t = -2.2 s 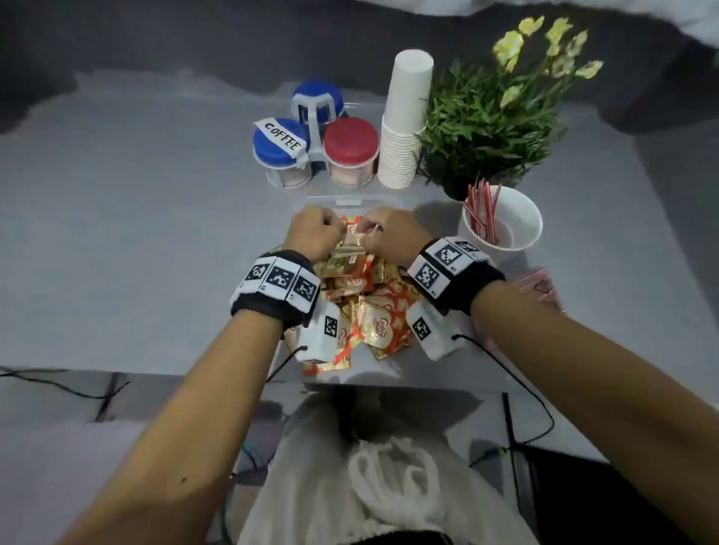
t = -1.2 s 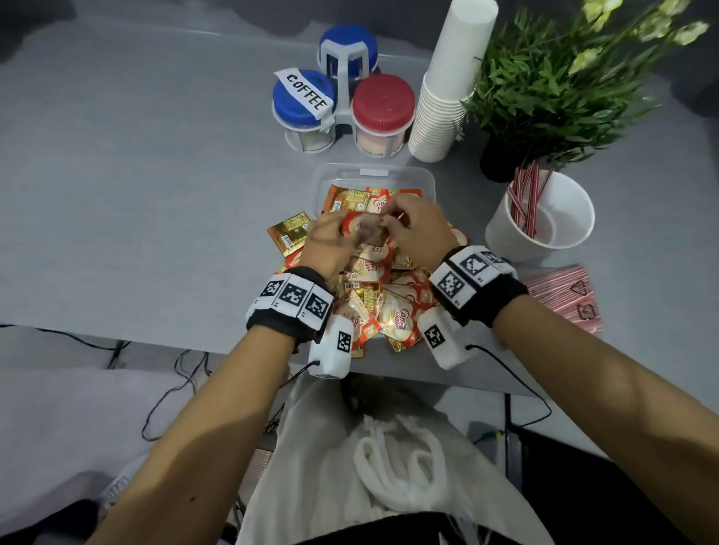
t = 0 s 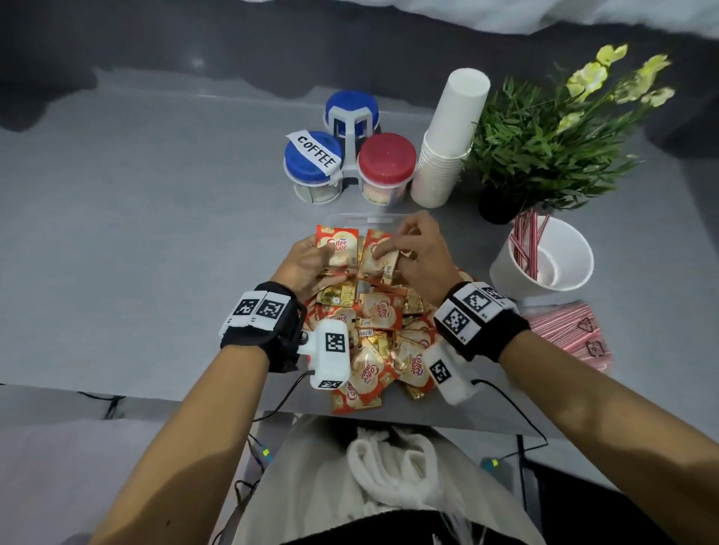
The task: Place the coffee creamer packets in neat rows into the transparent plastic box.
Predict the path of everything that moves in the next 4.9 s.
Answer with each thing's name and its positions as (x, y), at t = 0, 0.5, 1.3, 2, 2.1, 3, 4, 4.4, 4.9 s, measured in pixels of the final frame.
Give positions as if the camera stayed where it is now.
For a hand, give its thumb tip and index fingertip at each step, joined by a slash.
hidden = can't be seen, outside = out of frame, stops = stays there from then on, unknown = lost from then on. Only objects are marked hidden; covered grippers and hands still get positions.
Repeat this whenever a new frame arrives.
orange creamer packet bunch: (337, 246) (338, 230) (320, 215) (315, 217) (321, 216) (354, 214) (348, 227) (362, 224) (347, 227)
orange creamer packet: (379, 254) (366, 234) hidden hidden hidden hidden hidden hidden hidden
orange creamer packet: (411, 250) (411, 250) (411, 250) (411, 250) (411, 250) (411, 250) (399, 231) (371, 227) hidden
left hand: (340, 243)/(347, 241) (351, 248)/(357, 229) (326, 224)/(330, 211) (319, 219)/(323, 210) (323, 220)/(327, 212) (353, 210)/(355, 203) (345, 223)/(349, 219) (356, 206)/(372, 216) (346, 223)/(353, 220)
right hand: (392, 256)/(375, 253) (372, 215)/(360, 217) (346, 256)/(349, 247) (367, 229)/(363, 227) (370, 223)/(367, 220) (417, 219)/(410, 218) (409, 229)/(412, 223) (375, 219)/(382, 213) (382, 259)/(387, 233)

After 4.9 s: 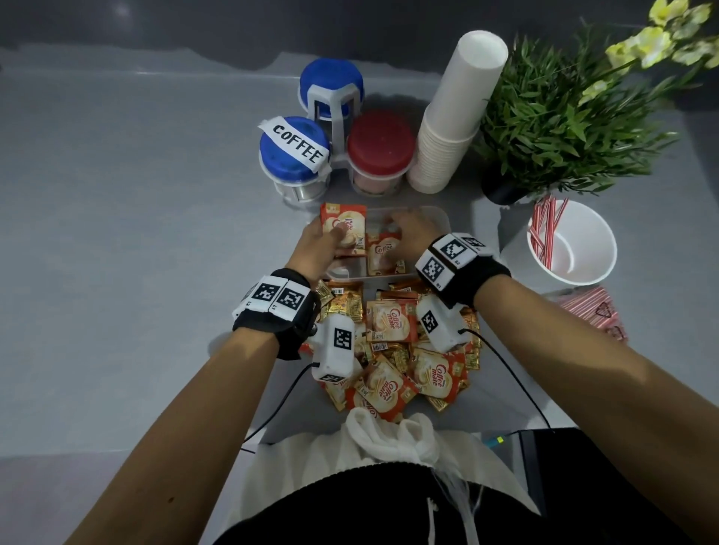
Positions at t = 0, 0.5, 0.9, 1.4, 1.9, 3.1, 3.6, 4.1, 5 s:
orange creamer packet bunch: (344, 229) (343, 230) (362, 232) (378, 228) (383, 241) (352, 225) (355, 239) stops
orange creamer packet: (385, 255) (392, 230) (368, 233) hidden hidden hidden hidden hidden hidden
left hand: (344, 226)/(349, 220) (341, 226)/(345, 220) (340, 208)/(363, 217) (379, 227)/(376, 209) (369, 256)/(366, 228) (355, 249)/(335, 219) (343, 249)/(326, 222) (314, 297)/(320, 282) (344, 280)/(335, 260)
right hand: (385, 259)/(386, 227) (405, 225)/(400, 209) (378, 229)/(380, 205) (386, 233)/(386, 220) (391, 247)/(389, 233) (362, 237)/(365, 209) (372, 242)/(378, 205) (349, 320)/(345, 311) (355, 257)/(349, 256)

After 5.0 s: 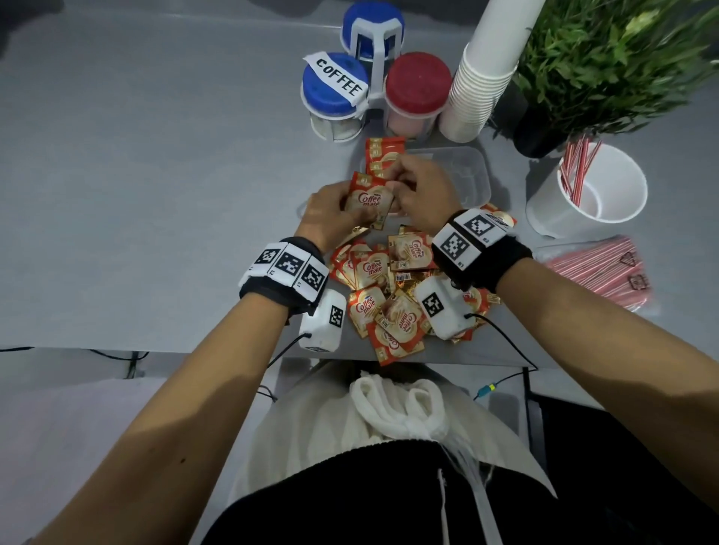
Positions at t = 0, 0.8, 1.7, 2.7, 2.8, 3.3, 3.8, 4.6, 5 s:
orange creamer packet bunch: (370, 199) (374, 191) (402, 233) (381, 233) (384, 230) (409, 223) (406, 160) (390, 179) (390, 181)
orange creamer packet: hidden hidden hidden (409, 256) (413, 245) (415, 225) hidden hidden hidden
left hand: (375, 206)/(367, 190) (372, 198)/(371, 185) (402, 234)/(398, 225) (376, 234)/(381, 230) (381, 232)/(386, 227) (408, 210)/(410, 210) (404, 167)/(398, 154) (377, 199)/(363, 170) (397, 202)/(370, 163)
right hand: (388, 184)/(382, 182) (414, 253)/(416, 227) (416, 246)/(430, 218) (417, 261)/(418, 249) (419, 252)/(412, 239) (414, 232)/(433, 210) (409, 183)/(413, 174) (394, 191)/(396, 178) (396, 192)/(392, 169)

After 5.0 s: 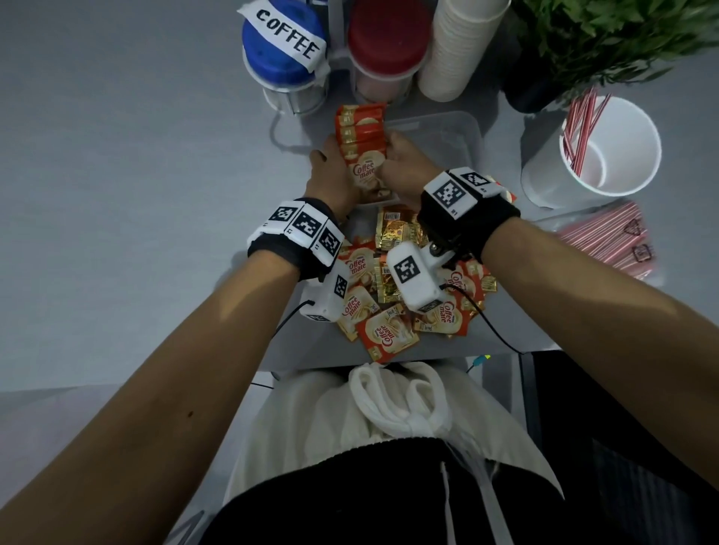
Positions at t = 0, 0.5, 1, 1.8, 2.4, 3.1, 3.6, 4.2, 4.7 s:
orange creamer packet bunch: hidden hidden (312, 225) (306, 191) (342, 202) (313, 241) (306, 236) (359, 237) (339, 256)
orange creamer packet: (355, 310) (355, 310) (355, 310) (355, 310) (355, 310) (355, 310) (354, 283) (363, 239) hidden
left hand: (376, 186)/(341, 139) (349, 172)/(332, 150) (292, 212)/(303, 199) (296, 196)/(291, 203) (340, 211)/(341, 200) (320, 252)/(313, 228) (306, 244)/(307, 224) (362, 237)/(366, 225) (340, 258)/(345, 244)
right hand: (374, 175)/(367, 145) (387, 161)/(385, 134) (328, 213)/(314, 203) (316, 194)/(319, 182) (347, 180)/(343, 182) (363, 308)/(344, 271) (372, 270)/(360, 266) (375, 235)/(383, 213) (390, 346)/(371, 304)

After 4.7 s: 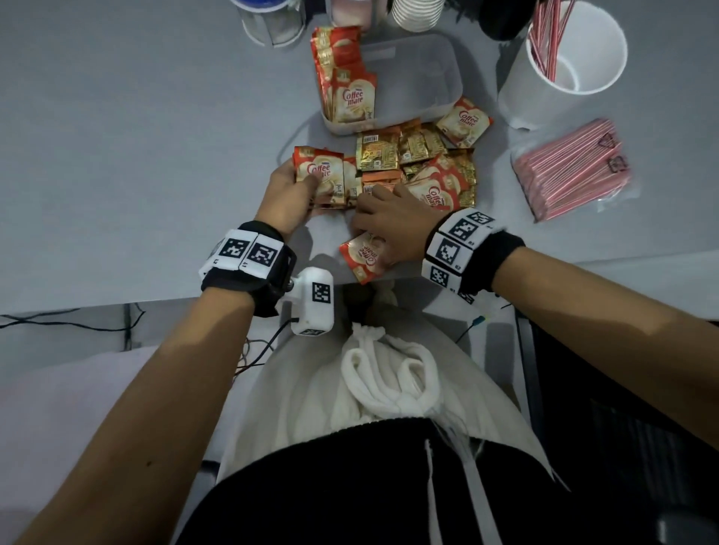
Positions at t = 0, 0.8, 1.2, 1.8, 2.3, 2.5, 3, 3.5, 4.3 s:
orange creamer packet bunch: (353, 97) (353, 97) (353, 97) (353, 97) (353, 97) (353, 97) (347, 68) (346, 69) (346, 63)
orange creamer packet bunch: (319, 175) (334, 138) (372, 116) (364, 57) (351, 89) (349, 95) (351, 95) (345, 98) (349, 88)
orange creamer packet: (365, 255) (376, 141) (378, 121) hidden hidden hidden hidden hidden hidden
left hand: (320, 176)/(325, 164) (330, 141)/(337, 129) (369, 107)/(370, 111) (339, 62)/(327, 49) (333, 109)/(317, 90) (341, 117)/(320, 87) (358, 113)/(318, 82) (347, 113)/(317, 74) (344, 108)/(324, 76)
right hand: (372, 265)/(353, 227) (379, 126)/(390, 124) (384, 116)/(400, 120) (377, 80)/(380, 62) (364, 99)/(364, 83) (358, 115)/(354, 92) (357, 112)/(368, 50) (358, 112)/(346, 58) (357, 88)/(369, 45)

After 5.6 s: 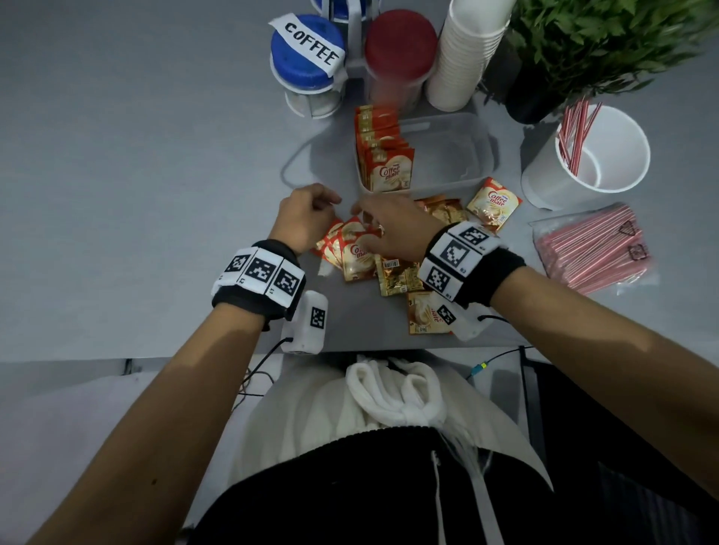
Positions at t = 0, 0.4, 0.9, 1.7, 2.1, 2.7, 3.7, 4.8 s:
orange creamer packet bunch: (358, 253) (357, 237) (323, 196) (295, 207) (309, 213) (285, 203) (447, 113) (409, 126)
orange creamer packet: hidden hidden (348, 244) (331, 207) (312, 214) hidden hidden hidden
orange creamer packet: hidden hidden hidden (337, 245) (337, 245) (327, 212) hidden hidden
left hand: (325, 204)/(337, 197) (333, 226)/(350, 217) (317, 199)/(322, 193) (295, 209)/(306, 193) (300, 205)/(304, 197) (272, 200)/(278, 192) (422, 121)/(413, 102) (383, 179)/(370, 100)
right hand: (361, 242)/(353, 212) (367, 239)/(362, 221) (350, 214)/(356, 190) (340, 194)/(347, 187) (340, 201)/(343, 193) (339, 207)/(346, 205) (450, 122)/(465, 108) (419, 125)/(426, 115)

